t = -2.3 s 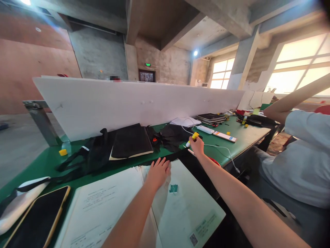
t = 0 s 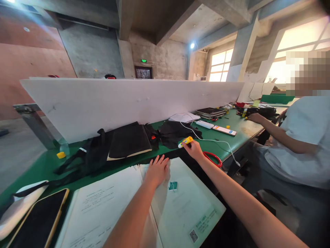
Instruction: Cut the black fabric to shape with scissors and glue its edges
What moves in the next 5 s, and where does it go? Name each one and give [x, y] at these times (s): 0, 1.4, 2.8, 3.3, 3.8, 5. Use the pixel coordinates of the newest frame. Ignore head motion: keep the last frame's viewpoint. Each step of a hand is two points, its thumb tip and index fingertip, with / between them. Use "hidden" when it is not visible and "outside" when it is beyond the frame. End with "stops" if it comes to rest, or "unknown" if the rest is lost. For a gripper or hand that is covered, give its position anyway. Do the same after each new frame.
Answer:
yellow and white glue stick: [186, 142] [181, 147] [189, 139] [190, 139] [196, 138] [197, 133]
black fabric sheet: [197, 171] [197, 171] [197, 171] [197, 171] [197, 171] [195, 162]
right hand: [184, 143]/[186, 144] [180, 146]/[182, 147] [186, 141]/[185, 138] [186, 142]/[188, 143] [193, 138]/[193, 137] [195, 132]/[196, 136]

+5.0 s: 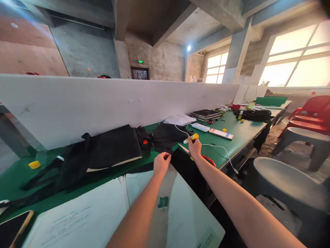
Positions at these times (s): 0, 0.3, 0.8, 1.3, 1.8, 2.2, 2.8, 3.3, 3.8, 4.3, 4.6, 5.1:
yellow and white glue stick: [191, 138] [190, 132] [184, 141] [178, 141] [171, 149] [180, 143] [181, 143] [180, 144] [174, 147] stops
black fabric sheet: [189, 172] [187, 173] [189, 178] [187, 178] [186, 181] stops
left hand: [170, 155]/[171, 157] [169, 156]/[170, 157] [168, 156]/[169, 155] [171, 160]/[171, 159] [170, 162]/[169, 164] [171, 165]/[169, 166] stops
right hand: [189, 137]/[190, 141] [188, 129]/[189, 129] [180, 140]/[182, 136] [175, 141]/[175, 137] [168, 149]/[171, 153] [176, 144]/[177, 143] [177, 144]/[178, 146] [177, 145]/[178, 144] [173, 147]/[173, 144] [172, 149]/[172, 145] [173, 147]/[177, 152] [174, 147]/[176, 149]

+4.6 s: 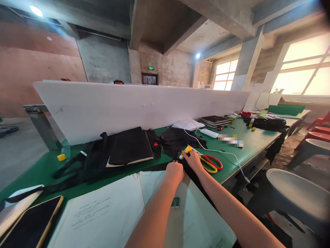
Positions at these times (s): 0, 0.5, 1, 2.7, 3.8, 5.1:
yellow and white glue stick: [186, 152] [185, 151] [193, 141] hidden [187, 145] [187, 145]
black fabric sheet: [198, 184] [198, 184] [197, 181] [194, 176] [202, 181] [203, 181]
left hand: [182, 168]/[180, 168] [182, 168]/[180, 168] [179, 163]/[180, 163] [175, 162]/[176, 163] [179, 164]/[179, 163] [179, 163]/[179, 157]
right hand: [185, 150]/[187, 156] [185, 150]/[187, 153] [193, 148]/[189, 139] [171, 134]/[173, 132] [195, 160]/[194, 159] [192, 158]/[192, 151]

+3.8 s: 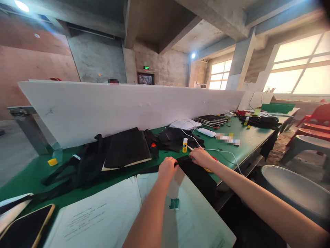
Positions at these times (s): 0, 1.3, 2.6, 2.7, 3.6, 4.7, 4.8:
left hand: [177, 165]/[178, 164] [177, 164]/[177, 157] [184, 169]/[175, 159] [184, 169]/[176, 159] [173, 177]/[167, 166] [168, 182]/[163, 170] [168, 181]/[163, 170]
right hand: [193, 160]/[192, 159] [191, 157]/[190, 151] [192, 162]/[189, 160] [194, 160]/[193, 161] [199, 165]/[202, 164] [201, 166]/[209, 172] [210, 173]/[216, 180]

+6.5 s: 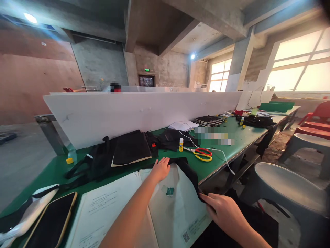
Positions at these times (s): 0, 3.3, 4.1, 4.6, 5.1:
black fabric sheet: [192, 176] [210, 190] [203, 187] [197, 191] [191, 194]
left hand: [169, 166]/[170, 159] [229, 233]/[228, 241] outside/[217, 240] unknown
right hand: [209, 204]/[198, 196] [198, 170]/[196, 176] [179, 159]/[180, 158] [168, 167]/[170, 165] [170, 171]/[168, 172]

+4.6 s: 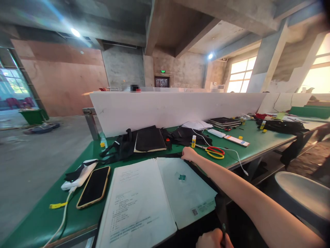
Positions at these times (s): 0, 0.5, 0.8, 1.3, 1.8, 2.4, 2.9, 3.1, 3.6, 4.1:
black fabric sheet: [207, 180] [202, 182] [204, 181] [200, 178] stops
right hand: [181, 158]/[183, 157] [183, 160]/[181, 162] [184, 161]/[178, 155] [180, 153]/[178, 151] [182, 150]/[181, 151] [183, 150]/[183, 150] [187, 147]/[186, 143] [183, 157]/[182, 151] [184, 159]/[184, 152] [186, 146]/[184, 144]

